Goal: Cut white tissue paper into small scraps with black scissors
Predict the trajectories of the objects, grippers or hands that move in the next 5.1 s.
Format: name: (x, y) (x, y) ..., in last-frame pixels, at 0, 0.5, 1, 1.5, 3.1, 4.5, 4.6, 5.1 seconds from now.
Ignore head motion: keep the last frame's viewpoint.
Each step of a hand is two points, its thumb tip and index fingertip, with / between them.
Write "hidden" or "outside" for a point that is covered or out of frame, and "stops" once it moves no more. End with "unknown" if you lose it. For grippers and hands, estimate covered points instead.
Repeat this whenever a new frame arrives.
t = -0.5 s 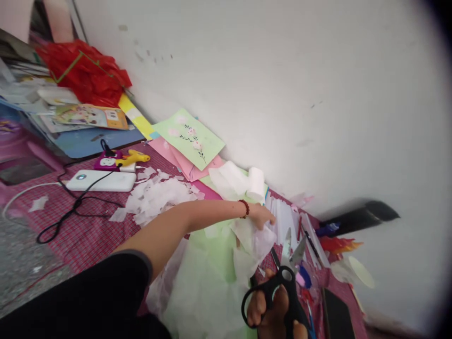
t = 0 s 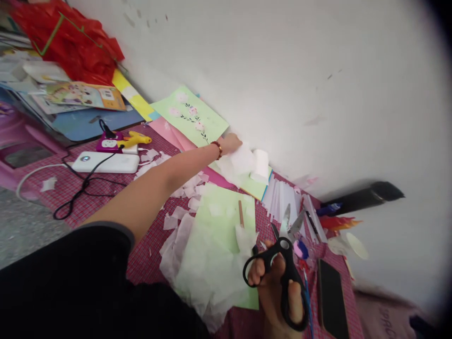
black scissors: hidden hidden (297, 251) (306, 257) (264, 251) (290, 245) (293, 240) (291, 246)
white tissue piece: (246, 240) (246, 240) (246, 240) (248, 246) (212, 163) hidden hidden hidden
left hand: (248, 149)/(245, 149) (230, 137)/(234, 121) (219, 214)/(219, 219) (248, 253)/(235, 246) (207, 165)/(219, 151) (244, 152)/(248, 141) (242, 189)/(241, 190) (224, 259)/(224, 247)

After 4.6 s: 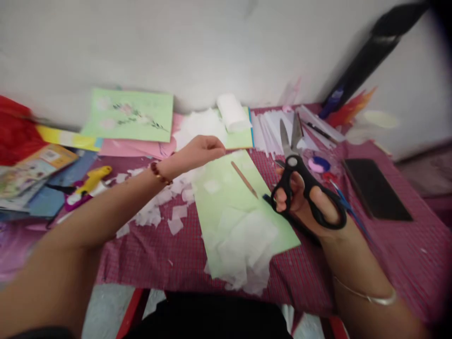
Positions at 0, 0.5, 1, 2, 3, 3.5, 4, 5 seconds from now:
black scissors: (295, 169) (295, 177) (300, 172) (292, 175) (282, 195) (270, 204) (235, 242) (226, 275)
pile of white tissue sheets: (244, 247) (244, 251) (226, 156) (210, 138) stops
thin white tissue sheet: hidden hidden hidden hidden (187, 117) (159, 238) (135, 284) (159, 272)
left hand: (220, 155)/(222, 156) (245, 229)/(240, 218) (222, 138)/(225, 131) (216, 105)/(214, 108) (171, 92)/(176, 84) (145, 264)/(150, 259) (127, 289)/(126, 275) (151, 250)/(162, 255)
right hand: (314, 192)/(283, 180) (310, 196)/(283, 182) (316, 190)/(286, 178) (310, 196)/(283, 184) (304, 211)/(266, 194) (290, 221)/(256, 205) (235, 264)/(231, 237) (236, 317)/(219, 274)

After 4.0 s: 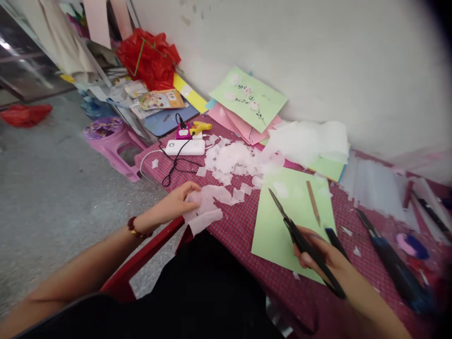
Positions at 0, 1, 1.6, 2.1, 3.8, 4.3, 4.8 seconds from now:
black scissors: (297, 235) (280, 251) (288, 219) (286, 223) hidden hidden (284, 219)
thin white tissue sheet: (206, 207) (237, 209) (258, 194) (255, 197) (288, 230) stops
small white tissue piece: hidden hidden hidden hidden hidden (249, 167) (244, 177)
left hand: (203, 206)/(200, 197) (240, 194)/(235, 203) (264, 186)/(259, 192) (266, 196)/(264, 202) (263, 189)/(283, 192) (253, 163)/(245, 170) (245, 177)/(245, 179)
right hand: (295, 249)/(287, 231) (290, 280)/(268, 247) (298, 235)/(273, 215) (289, 240)/(274, 210) unknown

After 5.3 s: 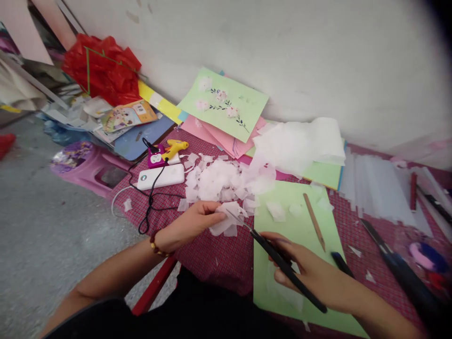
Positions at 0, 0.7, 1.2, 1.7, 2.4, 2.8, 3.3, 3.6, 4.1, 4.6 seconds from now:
black scissors: (272, 252) (273, 242) (287, 249) (276, 239) (264, 218) (273, 221) (306, 238) (329, 249) (375, 272) (355, 274)
thin white tissue sheet: (284, 294) (284, 294) (284, 294) (284, 294) (284, 294) (284, 294) (284, 294) (284, 294) (307, 277) (249, 253)
small white tissue piece: (230, 217) (237, 218) (233, 190) (239, 205) hidden hidden hidden hidden hidden hidden
left hand: (228, 218)/(231, 222) (240, 222)/(238, 227) (231, 198)/(227, 201) (242, 209)/(236, 216) (210, 185)/(212, 175) (243, 205)/(253, 195) (222, 192)/(227, 168) (282, 250)/(284, 237) (288, 257)/(278, 254) (249, 230)/(261, 202)
right hand: (270, 274)/(257, 236) (280, 259)/(260, 245) (298, 268)/(272, 246) (287, 258)/(262, 240) (285, 230)/(264, 231) (298, 238)/(268, 232) unknown

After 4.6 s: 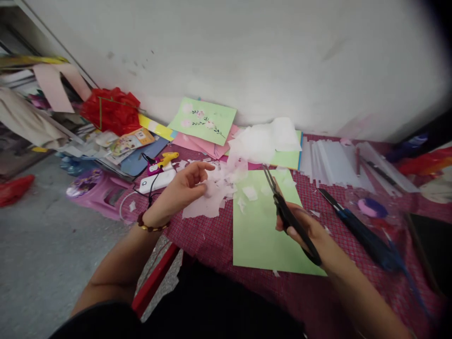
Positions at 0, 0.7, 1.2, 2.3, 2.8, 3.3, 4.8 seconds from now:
black scissors: (284, 209) (271, 238) (262, 242) (271, 238) (269, 230) (266, 219) (223, 198)
thin white tissue sheet: (205, 198) (213, 196) (216, 195) (192, 182) (192, 179) (196, 174) (200, 184)
left hand: (209, 189)/(214, 171) (211, 192)/(226, 179) (192, 154)/(208, 163) (178, 180)/(187, 174) (177, 175)/(185, 167) (179, 170)/(192, 163) (205, 182)/(201, 163)
right hand: (284, 225)/(277, 207) (288, 258)/(279, 237) (217, 182)/(221, 184) (300, 258)/(291, 238) unknown

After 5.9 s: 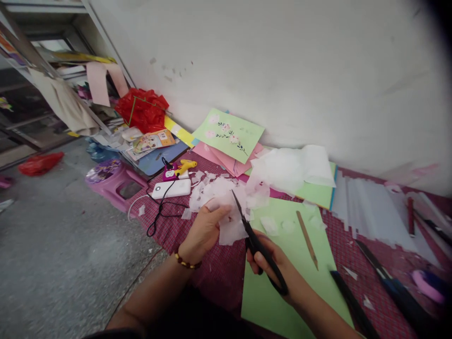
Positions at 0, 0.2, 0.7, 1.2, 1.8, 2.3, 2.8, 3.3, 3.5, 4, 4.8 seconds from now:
black scissors: (253, 237) (253, 239) (252, 232) (253, 229) (254, 256) (251, 252) (248, 254) (254, 253) (257, 256) (266, 262) (280, 266)
thin white tissue sheet: (227, 212) (230, 215) (228, 229) (229, 226) (219, 201) (216, 200) (217, 202) (226, 209) (231, 208) (241, 213) (251, 208)
left hand: (232, 206)/(230, 199) (233, 206)/(230, 200) (230, 222)/(231, 215) (234, 225)/(236, 215) (217, 201)/(220, 196) (221, 217)/(223, 199) (223, 215)/(220, 192) (222, 211)/(221, 196) (231, 216)/(222, 195) (238, 206)/(242, 205) (257, 220)/(256, 207)
right hand: (253, 252)/(242, 232) (251, 252)/(242, 234) (260, 251)/(250, 257) (255, 241)/(248, 243) (260, 280)/(243, 245) (254, 275)/(243, 261) (253, 273)/(239, 250) (251, 270)/(242, 248) (252, 270)/(243, 249) (261, 276)/(252, 259) (273, 281)/(264, 255)

